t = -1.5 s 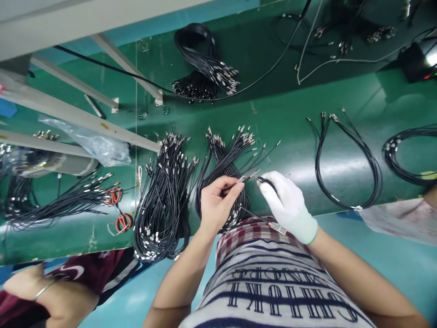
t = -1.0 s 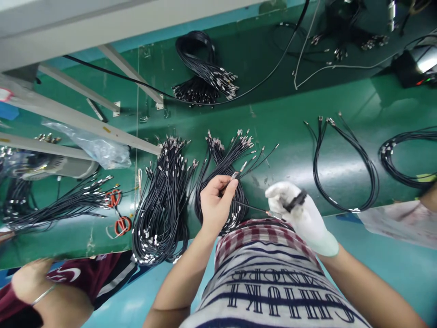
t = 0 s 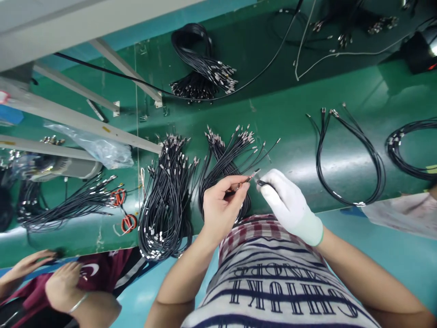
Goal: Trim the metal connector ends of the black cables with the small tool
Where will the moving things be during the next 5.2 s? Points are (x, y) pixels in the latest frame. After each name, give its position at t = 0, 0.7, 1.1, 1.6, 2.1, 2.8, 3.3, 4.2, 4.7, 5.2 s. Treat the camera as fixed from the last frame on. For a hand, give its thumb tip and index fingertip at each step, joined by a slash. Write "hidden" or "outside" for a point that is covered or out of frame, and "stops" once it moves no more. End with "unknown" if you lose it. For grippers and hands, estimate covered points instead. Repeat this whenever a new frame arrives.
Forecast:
small black trimming tool: (264, 184) (276, 171) (259, 178) (268, 174) (288, 175) (282, 178) (280, 177) (282, 179) (290, 179) (283, 167)
few black cables with metal connectors: (236, 186) (235, 187) (234, 182) (222, 169) (221, 144) hidden hidden hidden hidden hidden
small bunch of black cables with metal connectors: hidden hidden hidden hidden hidden hidden hidden hidden (233, 142) (229, 153)
left hand: (248, 185)/(249, 180) (246, 186)/(246, 182) (237, 179)/(244, 182) (220, 164)/(227, 168) (228, 145)/(225, 140) (224, 160)/(221, 159) (234, 156)/(232, 151) (243, 155)/(243, 149) (238, 146)/(234, 145) (235, 151)/(236, 159)
right hand: (264, 186)/(262, 192) (271, 177)/(266, 179) (261, 178)/(252, 184) (271, 172)/(260, 181) (291, 171)/(280, 182) (286, 171)/(276, 182) (284, 170)/(274, 181) (286, 172)/(274, 183) (295, 172)/(281, 182) (282, 168)/(272, 173)

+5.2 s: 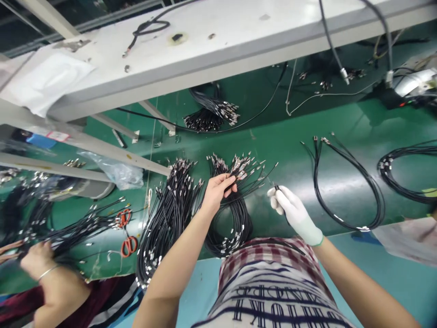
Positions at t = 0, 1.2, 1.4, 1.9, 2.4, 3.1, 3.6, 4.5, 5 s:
small black trimming tool: (278, 190) (262, 190) (265, 188) (267, 188) (264, 178) (262, 197) stops
small bunch of black cables with metal connectors: (231, 178) (227, 190) (230, 191) (232, 193) (233, 193) stops
left hand: (236, 176)/(236, 183) (234, 188)/(235, 195) (236, 189)/(237, 196) (239, 194)/(239, 199) (241, 196)/(240, 202) (243, 197)/(236, 205) stops
right hand: (277, 192)/(269, 196) (246, 196)/(248, 190) (247, 188)/(249, 189) (252, 188)/(254, 189) (246, 181)/(249, 183) (254, 195)/(253, 195) stops

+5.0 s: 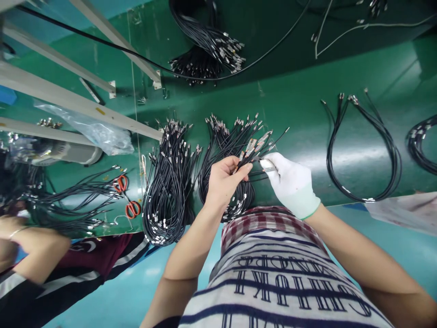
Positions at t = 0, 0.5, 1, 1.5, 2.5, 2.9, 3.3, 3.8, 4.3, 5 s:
small black trimming tool: (272, 168) (284, 152) (283, 150) (285, 149) (287, 140) (286, 156) (285, 150) (276, 159) (294, 158) (280, 170)
left hand: (254, 164)/(244, 173) (253, 164)/(244, 173) (253, 165)/(245, 174) (255, 165)/(246, 175) (254, 165)/(248, 175) (253, 165)/(253, 169) (254, 163)/(250, 175) (254, 164)/(248, 182) (252, 166)/(256, 164) (258, 169)/(258, 161)
right hand: (265, 163)/(265, 165) (274, 148)/(270, 147) (272, 147)/(268, 148) (272, 146)/(269, 148) (266, 143)/(268, 138) (266, 140)/(265, 148) (285, 152)/(273, 149) (263, 163)/(269, 155) (284, 160)/(284, 152) (268, 172)/(271, 164)

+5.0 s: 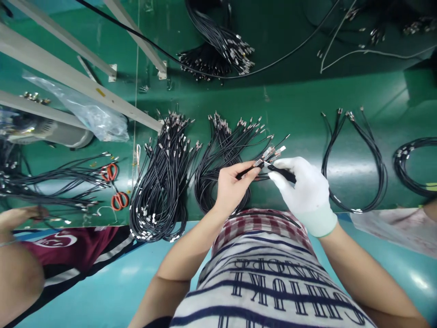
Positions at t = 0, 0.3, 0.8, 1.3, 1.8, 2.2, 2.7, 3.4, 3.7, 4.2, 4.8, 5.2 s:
small black trimming tool: (283, 173) (304, 177) (284, 179) (298, 161) (296, 184) (280, 183) (265, 178) (264, 177) (267, 176) (292, 161) (286, 158) (287, 155)
small bunch of black cables with metal connectors: (251, 169) (253, 168) (252, 164) (253, 165) (252, 171) (249, 172) (245, 175) (245, 176) (246, 174) (247, 164) hidden hidden
left hand: (261, 170)/(261, 162) (262, 172)/(261, 166) (262, 167)/(258, 162) (263, 170)/(258, 157) (263, 170)/(267, 168) (261, 172)/(264, 165) (256, 171)/(261, 166) (254, 171)/(257, 168) (255, 170)/(258, 167) (258, 159)/(259, 157) (241, 133)/(237, 129) (246, 129)/(249, 129)
right hand: (271, 174)/(275, 166) (274, 167)/(279, 153) (270, 166)/(264, 155) (270, 158)/(275, 149) (280, 169)/(282, 166) (284, 188)/(272, 194) (267, 184)/(268, 191) (266, 183)/(269, 191) (271, 180)/(273, 187) (294, 167)/(288, 173) (288, 160)/(283, 169) (289, 157)/(283, 166)

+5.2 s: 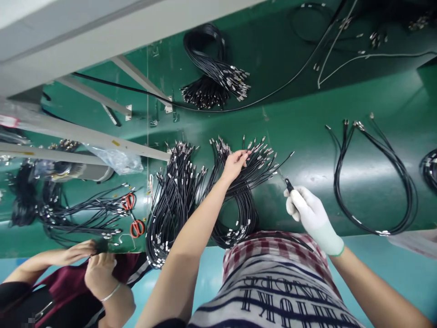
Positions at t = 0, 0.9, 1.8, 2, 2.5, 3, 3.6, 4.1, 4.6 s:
small black trimming tool: (289, 186) (255, 192) (267, 180) (282, 170) (291, 179) (282, 187) (272, 208) (289, 208) (280, 219)
black cables with metal connectors: (244, 156) (234, 195) (237, 194) (246, 168) hidden hidden hidden hidden hidden
small bunch of black cables with metal connectors: hidden hidden hidden hidden (211, 158) (237, 165) (251, 197) (253, 203) (258, 207)
left hand: (247, 154)/(250, 153) (240, 190)/(247, 188) (245, 189)/(250, 187) (248, 166)/(248, 160) (216, 160)/(214, 164) (243, 167)/(243, 169) (260, 203)/(261, 201) (260, 210)/(263, 210) (264, 211)/(267, 206)
right hand: (290, 191)/(286, 197) (259, 196)/(262, 204) (268, 186)/(267, 190) (285, 177)/(281, 184) (293, 183)/(289, 190) (284, 194)/(278, 198) (275, 216)/(270, 213) (290, 215)/(281, 214) (281, 225)/(275, 222)

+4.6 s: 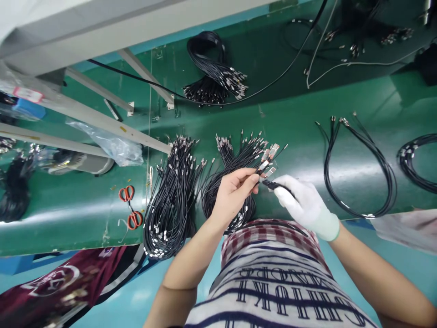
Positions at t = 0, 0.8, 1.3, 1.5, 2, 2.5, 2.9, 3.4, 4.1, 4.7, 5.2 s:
small black trimming tool: (274, 186) (297, 181) (277, 180) (275, 179) (271, 182) (272, 180) (274, 180) (271, 185) (271, 183) (273, 184) (281, 172)
small bunch of black cables with metal connectors: (255, 174) (258, 179) (248, 186) (247, 186) (248, 185) (249, 186) (248, 187) (248, 188) (250, 189) (247, 188) (244, 182)
left hand: (261, 175)/(264, 175) (257, 174)/(260, 178) (258, 180)/(262, 174) (260, 181)/(262, 175) (258, 182)/(261, 178) (258, 181)/(260, 178) (258, 181)/(260, 178) (258, 181)/(260, 178) (259, 184)/(261, 180) (256, 183)/(257, 177) (251, 178)/(256, 178)
right hand: (275, 189)/(271, 190) (293, 188)/(284, 188) (280, 187)/(270, 182) (276, 185)/(270, 183) (270, 188)/(268, 191) (272, 186)/(270, 187) (275, 187)/(271, 191) (274, 189)/(271, 191) (272, 188)/(273, 186) (275, 189)/(273, 188) (279, 179)/(272, 179)

